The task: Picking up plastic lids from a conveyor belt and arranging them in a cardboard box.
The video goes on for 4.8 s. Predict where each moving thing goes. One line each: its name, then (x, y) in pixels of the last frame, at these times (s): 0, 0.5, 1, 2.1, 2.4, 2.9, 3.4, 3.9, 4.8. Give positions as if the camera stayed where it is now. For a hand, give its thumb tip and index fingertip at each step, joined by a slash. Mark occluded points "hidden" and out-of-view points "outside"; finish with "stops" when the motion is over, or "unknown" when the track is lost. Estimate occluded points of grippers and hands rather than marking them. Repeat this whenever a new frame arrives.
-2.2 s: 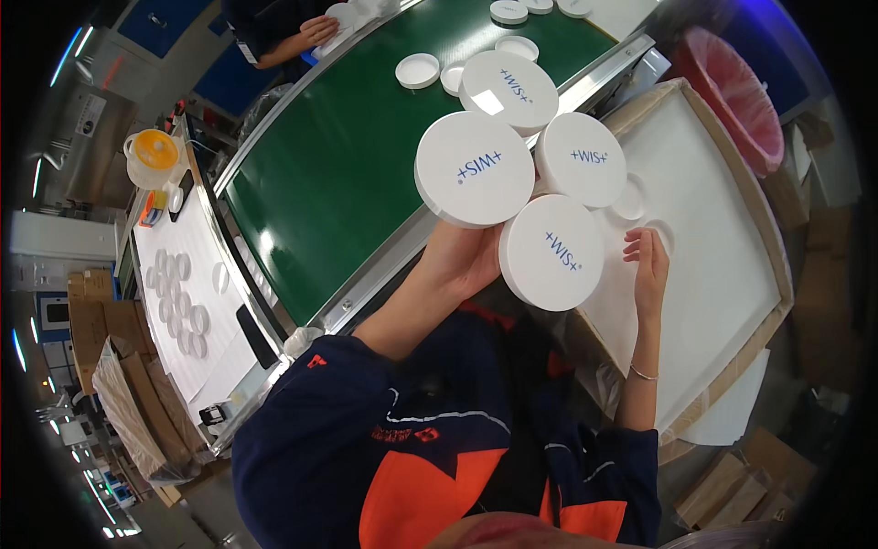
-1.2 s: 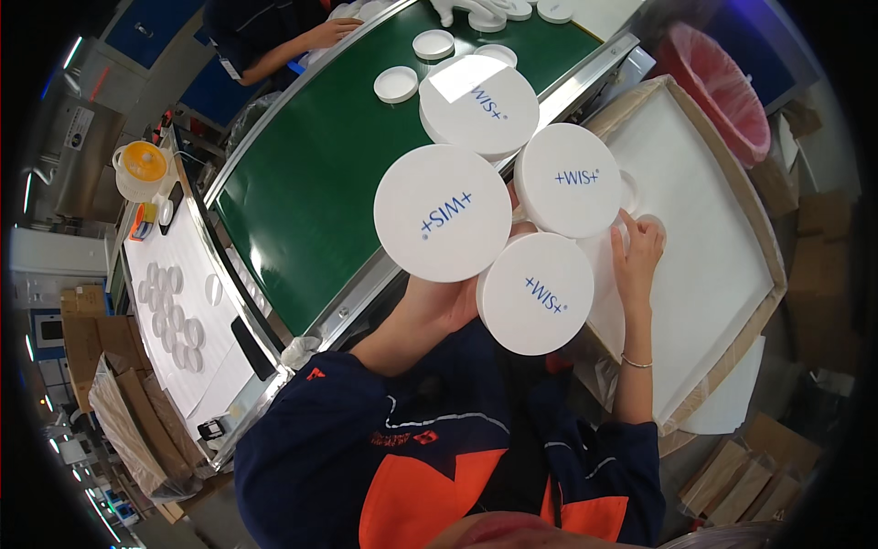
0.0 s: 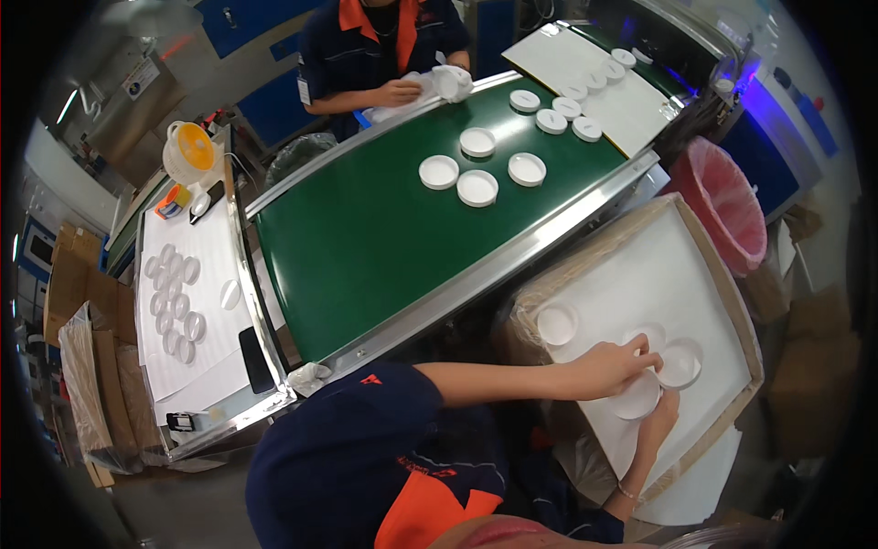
bunch of four white plastic lids: (642, 365) (607, 367) (589, 327) (589, 353) stops
bunch of four white plastic lids: (479, 167) (479, 167) (479, 167) (456, 177) (456, 177) (453, 178) (449, 181) (441, 183) (435, 187)
white plastic lid: (639, 397) (634, 446) (632, 440) (628, 448) (643, 469) (644, 474) hidden hidden hidden
white plastic lid: (622, 370) (618, 423) (629, 446) stops
left hand: (638, 372)/(654, 360) (608, 381)/(616, 371) (596, 339)/(600, 326) (455, 201)/(449, 171) (432, 186)/(445, 161) (437, 188)/(436, 161) (430, 199)/(438, 165) (436, 185)/(435, 153) (433, 197)/(442, 172)
right hand: (653, 395)/(660, 386) (610, 445)/(611, 443) (608, 435)/(610, 433) (661, 443)/(676, 431) (631, 464)/(642, 458) (674, 430)/(695, 420) (688, 367)/(697, 359) stops

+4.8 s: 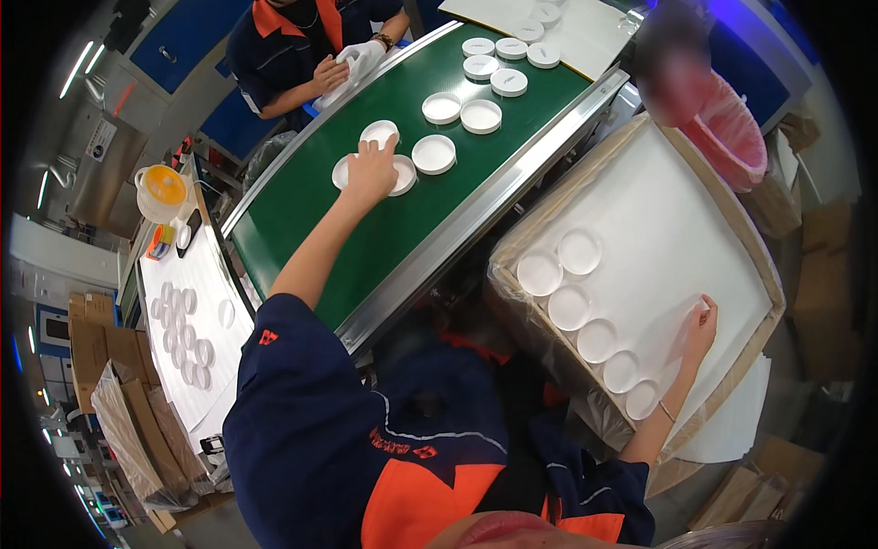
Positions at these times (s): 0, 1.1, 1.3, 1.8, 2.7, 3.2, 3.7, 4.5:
bunch of four white plastic lids: (390, 161) (378, 169) (378, 172) (380, 185) (605, 240) (660, 253) (661, 295) (637, 319)
bunch of four white plastic lids: hidden (429, 122) (429, 122) (429, 122) (429, 122) (429, 122) (429, 122) (409, 133)
left hand: (390, 171)/(394, 143) (377, 175)/(378, 139) (375, 178)/(396, 142) (385, 190)/(396, 179) (526, 226)/(573, 226) (558, 229)/(598, 232) (656, 302)/(671, 297) (424, 148)/(398, 123)
right hand: (698, 306)/(704, 295) (698, 306)/(704, 295) (698, 307)/(704, 296) (698, 306)/(703, 295) (696, 306)/(702, 296) (694, 307)/(700, 297) (718, 313)/(725, 304) (669, 295)/(670, 292)

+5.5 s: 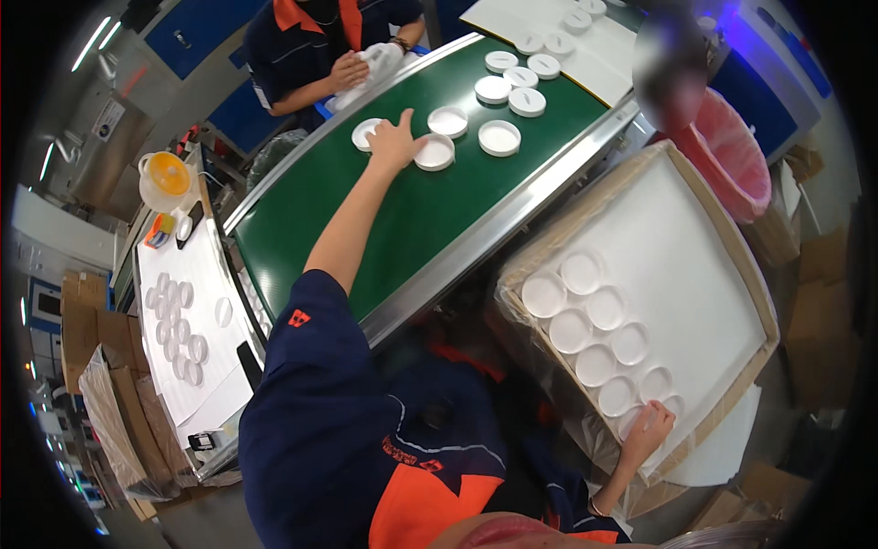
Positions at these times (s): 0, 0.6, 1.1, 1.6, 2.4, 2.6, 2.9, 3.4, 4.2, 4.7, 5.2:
bunch of four white plastic lids: (410, 140) (411, 142) (403, 156) (400, 157) (491, 236) (544, 248) (561, 246) (619, 237) (631, 255) stops
left hand: (427, 141)/(408, 111) (419, 150)/(423, 113) (403, 154)/(417, 139) (401, 160)/(413, 140) (428, 230)/(464, 218) (488, 232)/(530, 227) (511, 228)/(554, 228) (614, 246)/(625, 218) (616, 259)/(646, 261) (564, 317)/(583, 299) (558, 311)/(587, 304)

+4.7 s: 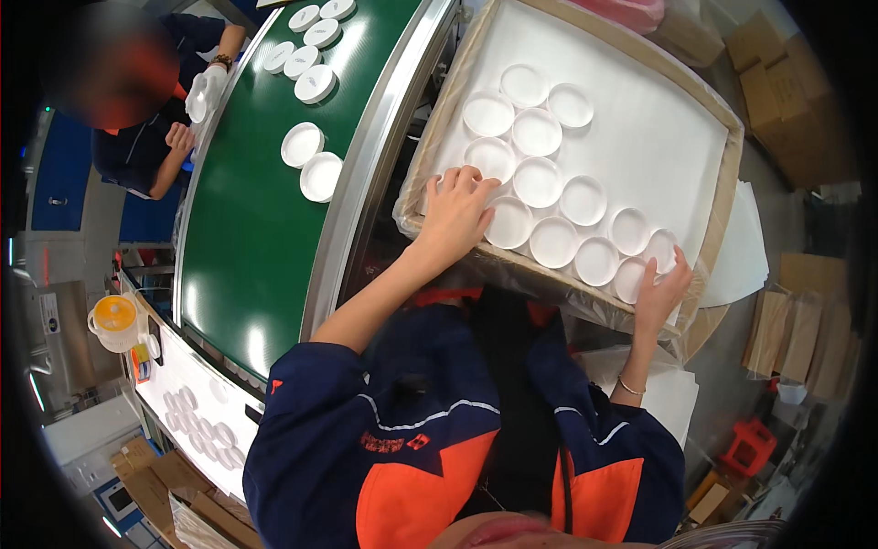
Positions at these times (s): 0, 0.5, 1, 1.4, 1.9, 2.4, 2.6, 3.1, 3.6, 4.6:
bunch of four white plastic lids: (530, 110) (530, 110) (530, 110) (530, 110) (521, 110) (546, 117) (547, 133) (528, 142) stops
bunch of four white plastic lids: (313, 161) (313, 161) (313, 161) (313, 161) (313, 161) (313, 161) (313, 161) (308, 200) (304, 192) (298, 167)
left hand: (489, 210)/(497, 183) (480, 208)/(505, 185) (521, 221)/(523, 202) (515, 214)/(519, 197) (522, 207)/(524, 196) (524, 211)/(528, 196) (511, 215)/(517, 190) (312, 207)/(301, 179) (309, 197)/(300, 190) (290, 177)/(295, 152)
right hand: (652, 260)/(672, 247) (647, 268)/(680, 257) (600, 262)/(611, 235) (567, 237)/(578, 211) (510, 142)/(511, 120) (605, 119)/(608, 114) (611, 158)/(614, 151) (601, 177)/(600, 175) stops

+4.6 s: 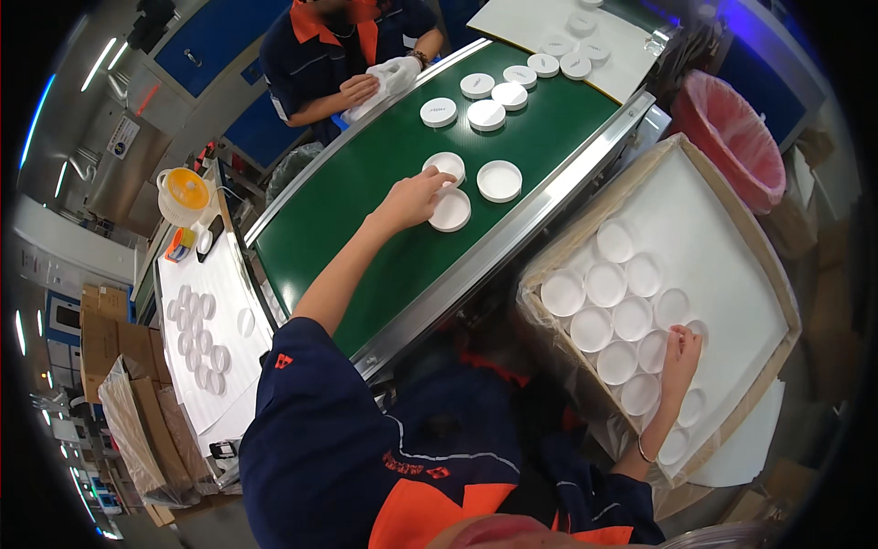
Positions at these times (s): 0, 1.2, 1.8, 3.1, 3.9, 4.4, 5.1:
bunch of four white plastic lids: (444, 192) (446, 210) (438, 214) (472, 211) (585, 233) (693, 204) (672, 240)
left hand: (435, 197)/(451, 179) (460, 224)/(492, 191) (449, 233)/(486, 211) (433, 221)/(449, 189) (549, 226)/(587, 219) (693, 210)/(708, 201) (707, 256)/(699, 246)

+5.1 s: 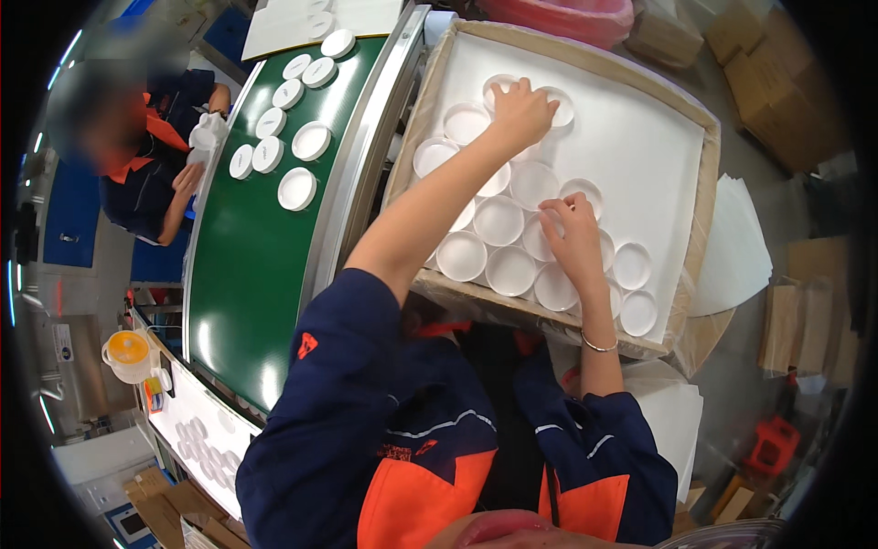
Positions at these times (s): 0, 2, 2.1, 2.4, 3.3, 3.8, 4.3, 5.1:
bunch of four white plastic lids: (519, 118) (482, 148) stops
bunch of three white plastic lids: (305, 165) (295, 194) (298, 190) (288, 186) (390, 180) (624, 136) (585, 151) (569, 173)
left hand: (556, 110)/(545, 107) (286, 204)/(286, 179) (301, 195)/(302, 179) (288, 189)/(287, 180) (327, 186)/(384, 159) (625, 134)/(624, 126) (615, 149)/(600, 135) (400, 207)/(404, 176)
right hand: (545, 220)/(546, 209) (650, 277)/(666, 269) (650, 278)/(666, 269) (648, 279)/(664, 269) (648, 280)/(660, 269) (640, 284)/(648, 272) (643, 287)/(650, 274) (655, 282)/(658, 271)

